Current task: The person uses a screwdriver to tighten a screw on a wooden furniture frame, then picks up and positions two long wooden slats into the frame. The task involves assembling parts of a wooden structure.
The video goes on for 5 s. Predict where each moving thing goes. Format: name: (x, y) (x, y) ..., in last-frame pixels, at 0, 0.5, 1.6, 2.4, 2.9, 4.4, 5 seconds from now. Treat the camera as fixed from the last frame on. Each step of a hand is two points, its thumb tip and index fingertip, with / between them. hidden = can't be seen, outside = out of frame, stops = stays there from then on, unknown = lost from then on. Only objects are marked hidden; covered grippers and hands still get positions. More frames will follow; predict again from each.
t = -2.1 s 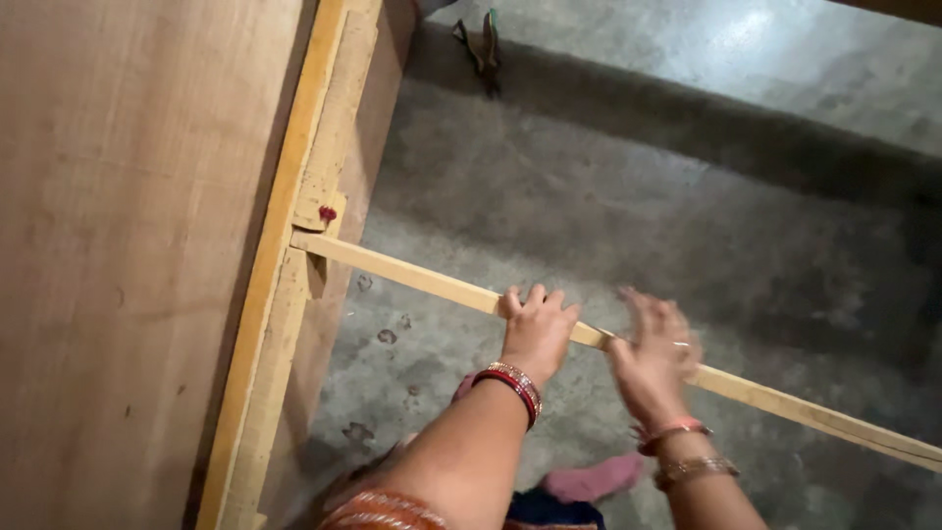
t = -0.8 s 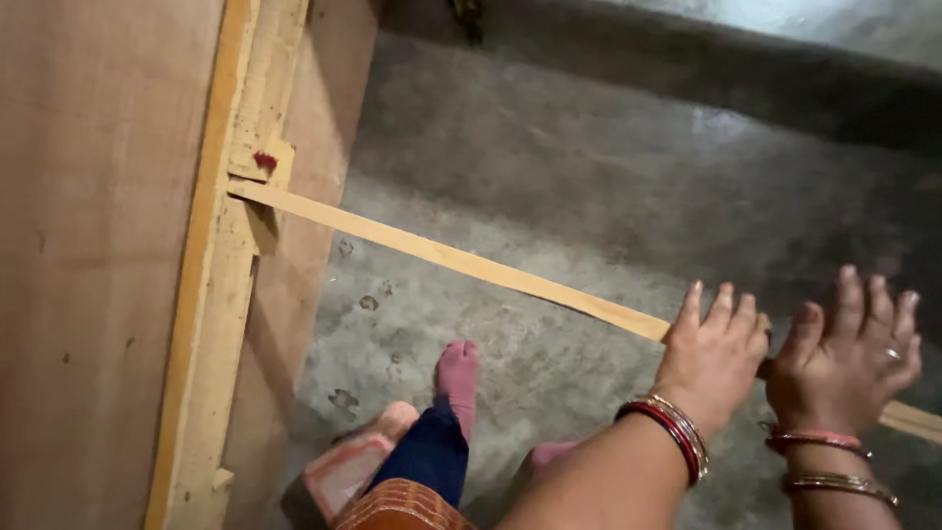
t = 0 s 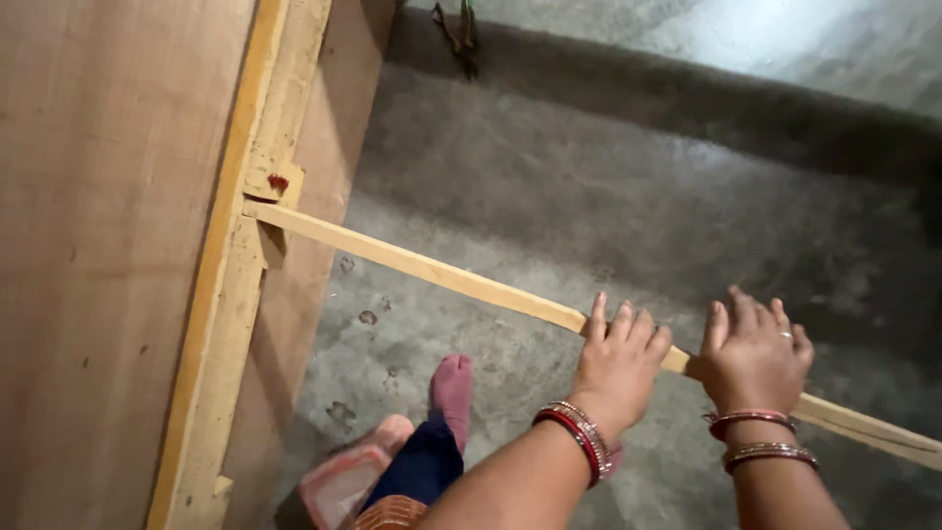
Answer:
left hand: (646, 369)/(661, 324) (650, 365)/(668, 313) (685, 362)/(713, 302) (684, 347)/(700, 271) (717, 235)/(731, 154) outside outside
right hand: (718, 306)/(736, 289) (692, 311)/(699, 298) (693, 345)/(718, 298) (701, 319)/(730, 263) (717, 219)/(746, 154) outside outside

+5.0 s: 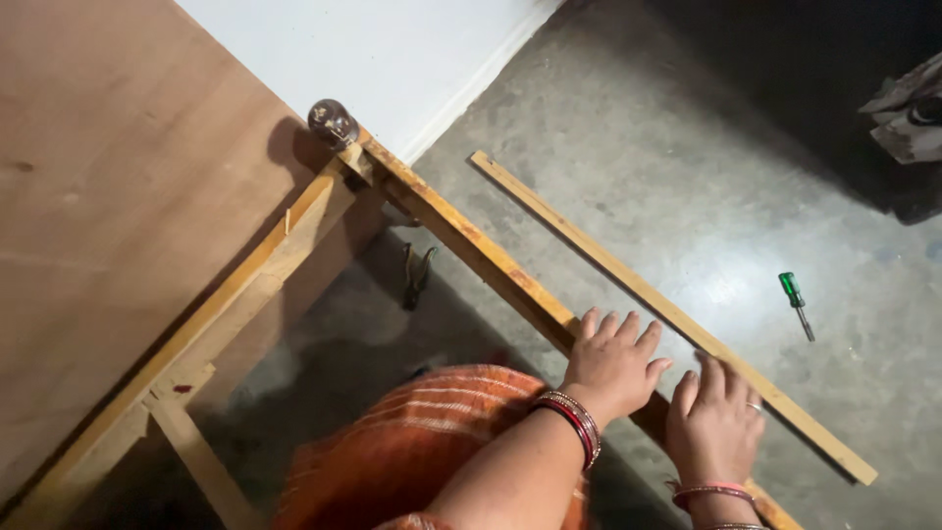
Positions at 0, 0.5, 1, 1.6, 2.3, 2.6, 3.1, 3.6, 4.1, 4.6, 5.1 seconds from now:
long wooden slat with a knot: (665, 312) (665, 312) (665, 312) (665, 312) (634, 271) (644, 276) (658, 282) (683, 283) (707, 314) (705, 339) (804, 380)
left hand: (671, 363)/(659, 323) (692, 298)/(713, 259) (708, 281)/(726, 252) (701, 283)/(718, 263) (670, 283)/(679, 265) (679, 255)/(642, 265) (645, 226)/(647, 239) (672, 214)/(681, 227) (708, 240)/(709, 253) (715, 272)/(702, 278) (834, 337)/(816, 334)
right hand: (688, 378)/(702, 352) (694, 307)/(735, 290) (711, 285)/(738, 266) (706, 280)/(730, 268) (690, 283)/(694, 277) (694, 286)/(698, 276) (710, 281)/(712, 270) (777, 303)/(804, 338) (817, 312)/(810, 308) (827, 368)/(804, 363) outside

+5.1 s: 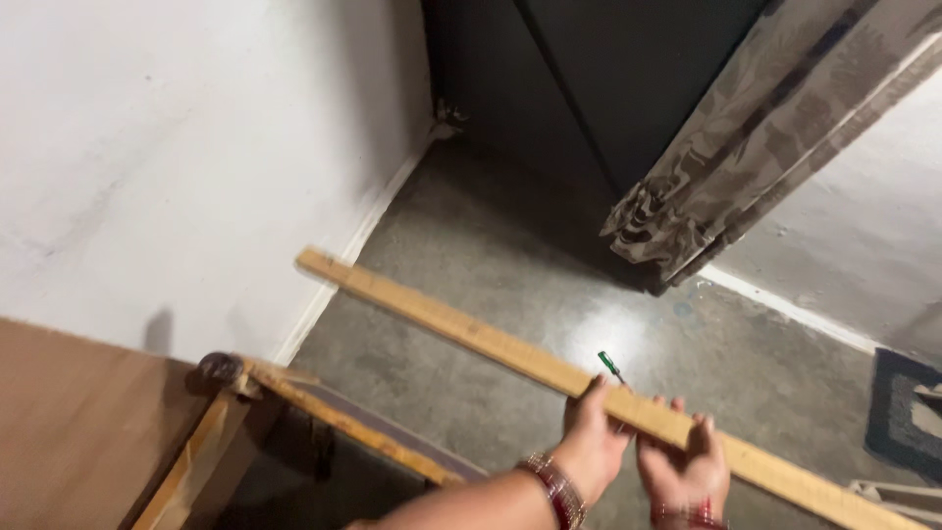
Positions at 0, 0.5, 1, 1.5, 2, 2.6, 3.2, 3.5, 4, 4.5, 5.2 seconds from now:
long wooden slat with a knot: (626, 408) (670, 398) (707, 357) (699, 362) (704, 383) (707, 426) (685, 475) (684, 504) (653, 515) outside outside
left hand: (604, 376)/(603, 377) (666, 369)/(657, 369) (735, 348)/(720, 345) (704, 336)/(686, 338) (704, 358)/(684, 355) (706, 397)/(690, 395) (681, 444)/(675, 439) (679, 479)/(658, 466) (672, 507)/(658, 499) outside outside
right hand: (712, 423)/(697, 416) (770, 443)/(750, 422) (880, 431)/(864, 413) (839, 407)/(823, 398) (834, 425)/(821, 416) (839, 457)/(823, 449) (817, 507)/(797, 494) outside/(785, 512) outside outside outside

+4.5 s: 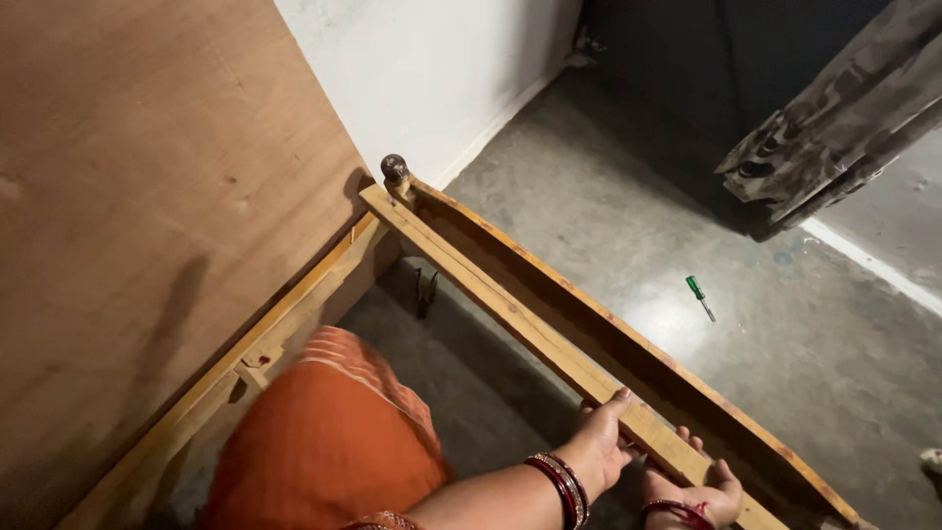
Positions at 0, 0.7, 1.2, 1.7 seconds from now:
long wooden slat with a knot: (603, 390) (576, 403) (507, 494) outside
left hand: (626, 391)/(620, 393) (594, 405)/(592, 409) (504, 483)/(505, 483) outside
right hand: (721, 459)/(707, 447) (692, 476)/(682, 457) outside outside

